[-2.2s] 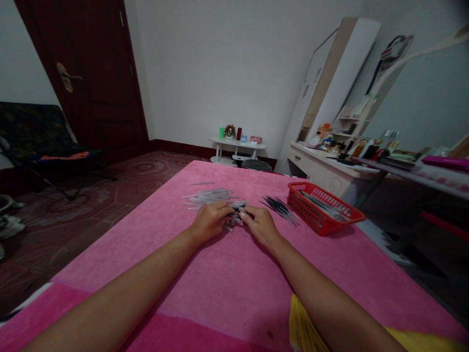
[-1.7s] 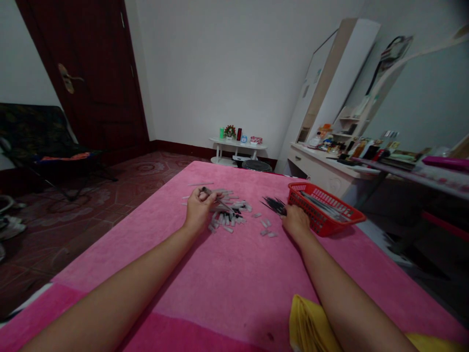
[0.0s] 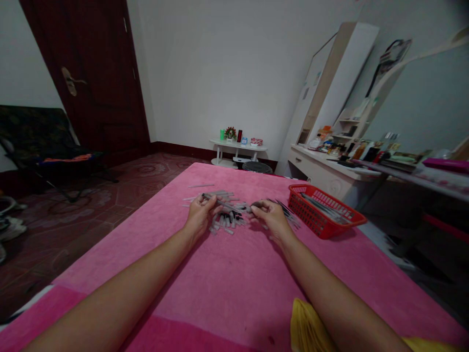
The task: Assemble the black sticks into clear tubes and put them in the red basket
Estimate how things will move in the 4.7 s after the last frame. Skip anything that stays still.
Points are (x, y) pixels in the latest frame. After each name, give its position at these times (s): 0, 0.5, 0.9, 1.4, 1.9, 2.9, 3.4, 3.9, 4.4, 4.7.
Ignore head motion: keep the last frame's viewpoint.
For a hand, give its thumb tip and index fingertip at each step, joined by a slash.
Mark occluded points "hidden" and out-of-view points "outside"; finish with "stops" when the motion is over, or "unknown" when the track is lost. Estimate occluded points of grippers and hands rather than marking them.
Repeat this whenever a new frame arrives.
clear pen tube: (214, 201) (214, 201) (215, 201) (218, 204) (220, 205) (275, 194) (323, 195) hidden hidden hidden
black refill stick: hidden hidden hidden hidden hidden hidden hidden hidden (279, 212) (264, 207)
left hand: (218, 196)/(214, 197) (217, 195)/(213, 197) (217, 195)/(214, 197) (222, 198)/(219, 199) (224, 200)/(221, 201) (225, 201)/(223, 197) (214, 204)/(216, 200) (214, 213)/(216, 209) (214, 207)/(217, 205) (216, 207)/(220, 205)
right hand: (250, 208)/(251, 209) (250, 206)/(253, 209) (246, 209)/(248, 209) (246, 209)/(248, 209) (247, 209)/(250, 212) (288, 184)/(289, 187) (329, 193)/(334, 192) (309, 191)/(306, 187) (286, 220)/(285, 218) (277, 212)/(274, 209)

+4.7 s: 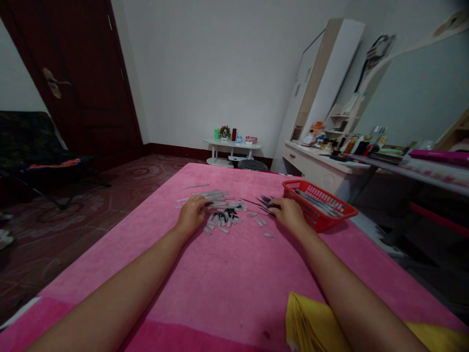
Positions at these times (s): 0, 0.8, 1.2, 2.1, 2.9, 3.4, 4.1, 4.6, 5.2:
left hand: (210, 207)/(214, 205) (213, 208)/(216, 206) (216, 211)/(220, 208) (210, 201)/(212, 197) (222, 212)/(226, 209) (224, 212)/(227, 207) (224, 211)/(227, 206) (223, 212)/(226, 206) (224, 214)/(227, 211)
right hand: (271, 209)/(268, 206) (263, 208)/(258, 207) (263, 206)/(260, 206) (257, 221)/(261, 219) (252, 213)/(250, 210) (242, 217)/(238, 215) (237, 219)/(235, 215) (249, 219)/(244, 218) (244, 213)/(241, 209)

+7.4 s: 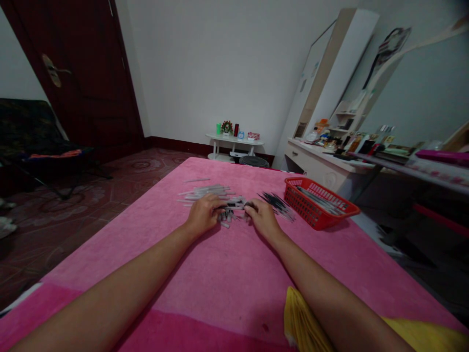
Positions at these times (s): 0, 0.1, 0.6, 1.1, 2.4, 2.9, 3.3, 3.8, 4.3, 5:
clear pen tube: (214, 204) (214, 204) (215, 204) (214, 204) (214, 204) (214, 204) (215, 204) (213, 203) (205, 191) (206, 195)
left hand: (224, 209)/(229, 206) (224, 209)/(229, 206) (224, 208)/(229, 206) (225, 209)/(230, 206) (225, 209)/(229, 205) (225, 208)/(229, 205) (225, 208)/(229, 206) (223, 208)/(228, 205) (216, 193)/(209, 190) (218, 194)/(212, 193)
right hand: (246, 208)/(245, 210) (246, 207)/(245, 213) (246, 202)/(247, 217) (246, 205)/(245, 210) (244, 205)/(246, 213) (244, 206)/(244, 211) (244, 206)/(245, 215) (245, 201)/(246, 217) (261, 210)/(257, 209) (258, 213)/(258, 211)

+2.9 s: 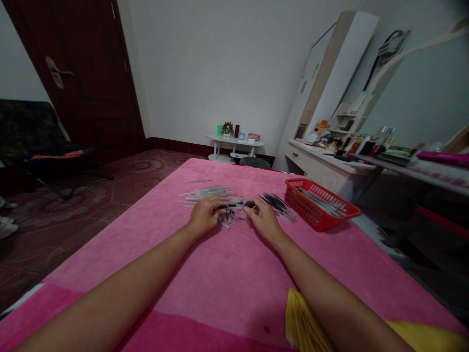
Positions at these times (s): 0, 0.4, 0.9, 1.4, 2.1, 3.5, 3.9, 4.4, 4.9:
clear pen tube: (215, 205) (216, 206) (214, 204) (206, 192) (207, 196) (216, 200) (218, 202) (222, 203) (224, 205)
small clear pen cap: hidden hidden hidden (260, 218) (259, 215) (240, 207) (239, 207) (241, 208) (241, 214)
left hand: (226, 209)/(230, 207) (226, 210)/(230, 208) (224, 209)/(229, 207) (217, 194)/(210, 191) (219, 195)/(213, 194) (225, 200)/(220, 198) (229, 201)/(226, 203) (231, 205)/(222, 205) (236, 209)/(227, 208)
right hand: (245, 207)/(245, 213) (245, 207)/(247, 216) (247, 202)/(247, 218) (262, 212)/(258, 210) (259, 214)/(259, 212) (243, 213)/(240, 210) (244, 212)/(239, 209) (244, 215)/(240, 213) (239, 219)/(241, 220)

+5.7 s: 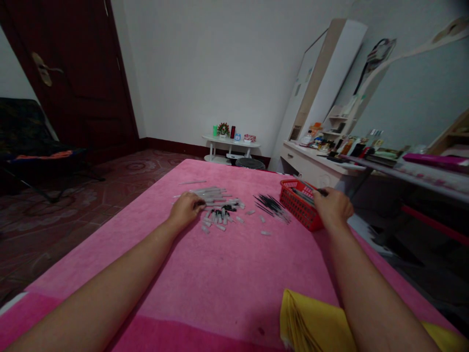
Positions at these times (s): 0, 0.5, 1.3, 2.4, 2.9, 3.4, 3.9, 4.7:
clear pen tube: hidden (199, 201) (196, 197) (200, 202) (202, 208) (203, 208) (205, 209) (191, 194)
black refill stick: hidden hidden (268, 209) (244, 208) (242, 209) (240, 210) (233, 210) hidden
left hand: (204, 206)/(206, 204) (205, 207)/(207, 206) (204, 203)/(208, 201) (210, 205)/(220, 201) (215, 207)/(223, 202) (216, 209)/(224, 205) (218, 214)/(229, 211) (204, 196)/(207, 190)
right hand: (315, 192)/(319, 191) (290, 191)/(287, 186) (267, 212)/(266, 211) (253, 210)/(249, 209) (252, 210)/(248, 209) (251, 210)/(248, 210) (247, 213)/(243, 214) (240, 209)/(237, 207)

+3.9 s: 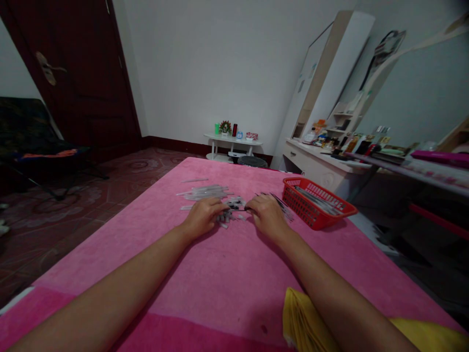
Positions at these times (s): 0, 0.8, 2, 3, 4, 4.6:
clear pen tube: (207, 206) (193, 191) (204, 204) stops
left hand: (221, 212)/(231, 209) (206, 194)/(209, 188) (221, 207)/(228, 203) stops
right hand: (250, 210)/(246, 212) (242, 207)/(240, 205) (236, 208)/(233, 205) (237, 208)/(233, 207) (237, 203)/(237, 217) (235, 206)/(235, 212)

